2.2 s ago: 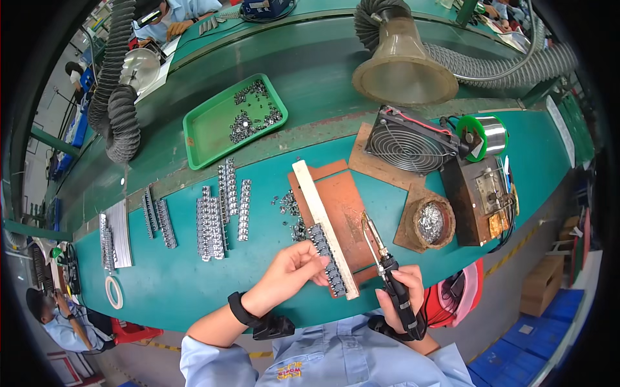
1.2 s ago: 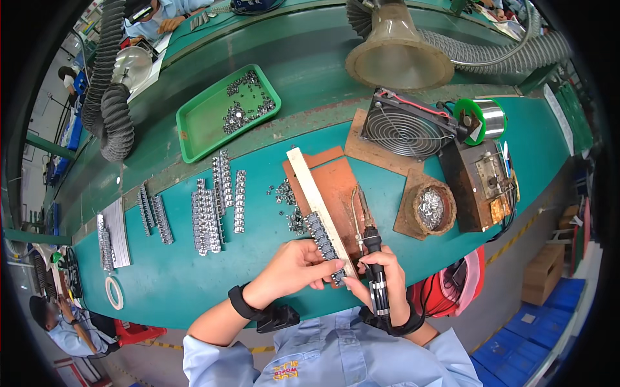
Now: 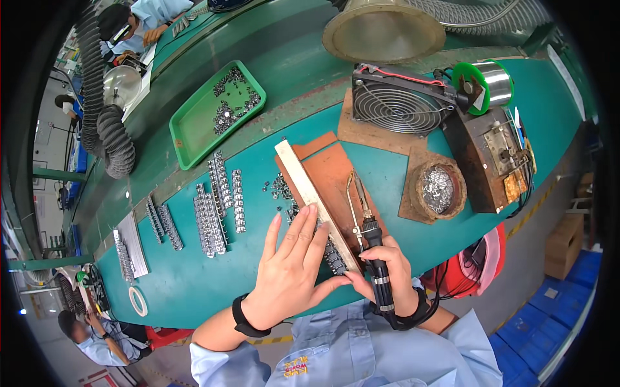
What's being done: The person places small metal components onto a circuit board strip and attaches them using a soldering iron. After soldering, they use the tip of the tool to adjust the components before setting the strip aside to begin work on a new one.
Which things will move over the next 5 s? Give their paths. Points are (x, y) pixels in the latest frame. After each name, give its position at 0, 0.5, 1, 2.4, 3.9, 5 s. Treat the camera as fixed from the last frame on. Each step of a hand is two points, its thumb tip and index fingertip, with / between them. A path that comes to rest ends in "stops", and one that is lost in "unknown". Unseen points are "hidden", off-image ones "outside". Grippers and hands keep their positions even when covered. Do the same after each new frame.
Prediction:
black-handled soldering iron: (374, 244) (383, 242) (384, 242) (390, 241) (380, 249) (369, 253)
left hand: (345, 281)/(324, 225) (345, 304)/(336, 249) (306, 234)/(287, 191) (295, 221)/(300, 214) (301, 222)/(296, 216) (302, 222)/(297, 214)
right hand: (349, 274)/(366, 252) (363, 264)/(374, 250) (370, 260)/(379, 248) (378, 266)/(389, 246) (378, 284)/(388, 243) (373, 283)/(377, 245)

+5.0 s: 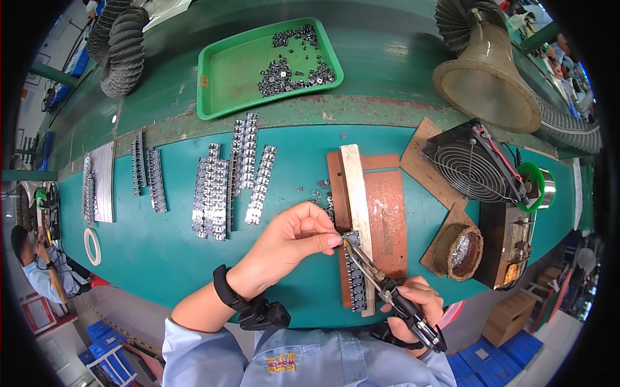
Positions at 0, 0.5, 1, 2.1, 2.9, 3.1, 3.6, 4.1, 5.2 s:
black-handled soldering iron: (391, 293) (392, 294) (392, 294) (418, 292) (416, 290) (416, 287) (415, 289) (415, 288) (387, 298)
small metal component: hidden hidden hidden hidden (325, 228) (330, 238) (332, 244) (333, 252) (351, 330)
right hand: (387, 322)/(402, 288) (390, 325)/(404, 290) (389, 324)/(405, 290) (408, 320)/(429, 294) (398, 314)/(428, 297) (400, 313)/(427, 296) (397, 313)/(426, 296) (397, 315)/(425, 296) (352, 331)/(377, 324)

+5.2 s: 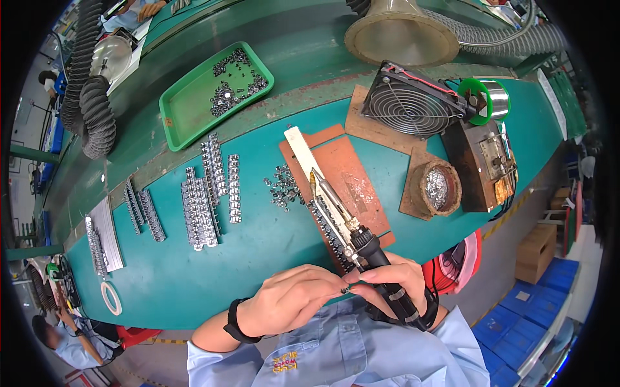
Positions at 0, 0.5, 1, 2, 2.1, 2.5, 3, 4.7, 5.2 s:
black-handled soldering iron: (368, 247) (367, 248) (367, 248) (367, 234) (367, 232) (400, 230) (406, 225) (380, 252) (383, 252)
small metal component: (346, 289) (347, 292) (346, 290) (342, 269) (342, 270) (316, 234) (311, 218) (315, 215) (316, 216)
left hand: (333, 291)/(337, 290) (334, 294)/(337, 292) (334, 292)/(335, 289) (333, 274)/(337, 269) (333, 273)/(336, 268) (314, 239)/(315, 239) (304, 221)/(308, 227) (313, 217)/(314, 226) (312, 218)/(314, 226)
right hand: (350, 292)/(364, 273) (351, 294)/(363, 274) (351, 289)/(363, 272) (345, 271)/(359, 254) (347, 270)/(360, 251) (380, 262)/(395, 241) (394, 259)/(406, 236) (386, 283)/(392, 244) (389, 283)/(393, 245)

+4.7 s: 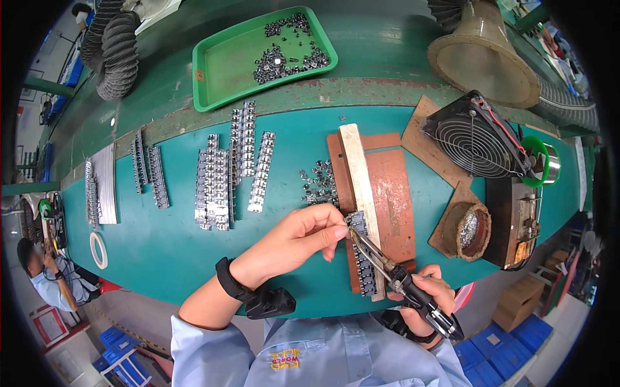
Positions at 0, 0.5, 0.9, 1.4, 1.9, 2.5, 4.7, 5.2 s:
black-handled soldering iron: (401, 282) (403, 283) (402, 283) (428, 271) (428, 273) (426, 273) (399, 289) (397, 290)
small metal component: hidden hidden hidden hidden (317, 212) (347, 240) hidden (349, 237)
right hand: (398, 314)/(415, 277) (401, 315)/(415, 278) (396, 315)/(412, 278) (421, 309)/(438, 266) (417, 305)/(439, 268) (417, 303)/(436, 268) (393, 315)/(409, 286) (392, 315)/(409, 287)

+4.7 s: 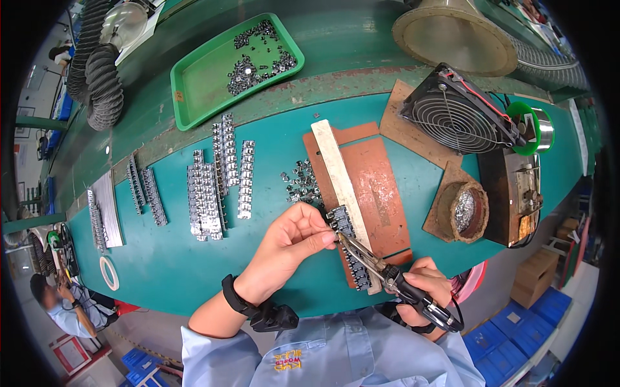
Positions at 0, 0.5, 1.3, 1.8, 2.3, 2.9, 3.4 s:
black-handled soldering iron: (395, 280) (394, 281) (394, 286) (439, 269) (456, 280) (437, 270) (435, 256)
small metal component: hidden hidden hidden hidden (299, 206) (297, 204) (322, 242)
right hand: (392, 307)/(405, 276) (391, 307)/(405, 277) (391, 309)/(404, 281) (423, 307)/(447, 276) (442, 298)/(463, 284) (422, 297)/(444, 272) (419, 282)/(440, 259)

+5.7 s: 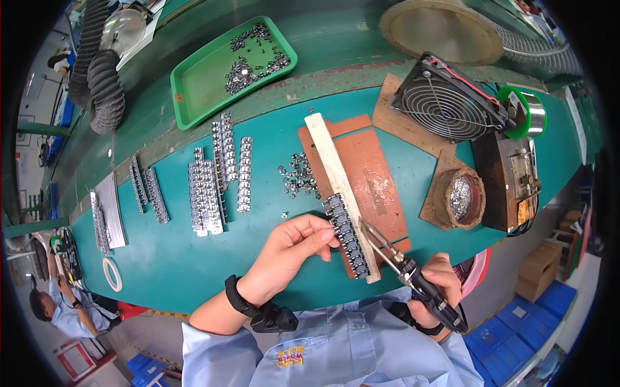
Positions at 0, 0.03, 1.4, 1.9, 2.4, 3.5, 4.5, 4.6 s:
black-handled soldering iron: (411, 275) (408, 275) (406, 279) (402, 280) (425, 269) (427, 250) (420, 251) (420, 252)
small metal component: (285, 215) (285, 215) (285, 215) (285, 215) (285, 215) (295, 220) (333, 241) (334, 241)
right hand: (406, 301)/(429, 271) (404, 304)/(426, 273) (401, 306)/(419, 277) (399, 313)/(417, 277) (411, 304)/(431, 268) (411, 273)/(436, 252) (403, 274)/(430, 257) (402, 275)/(429, 257)

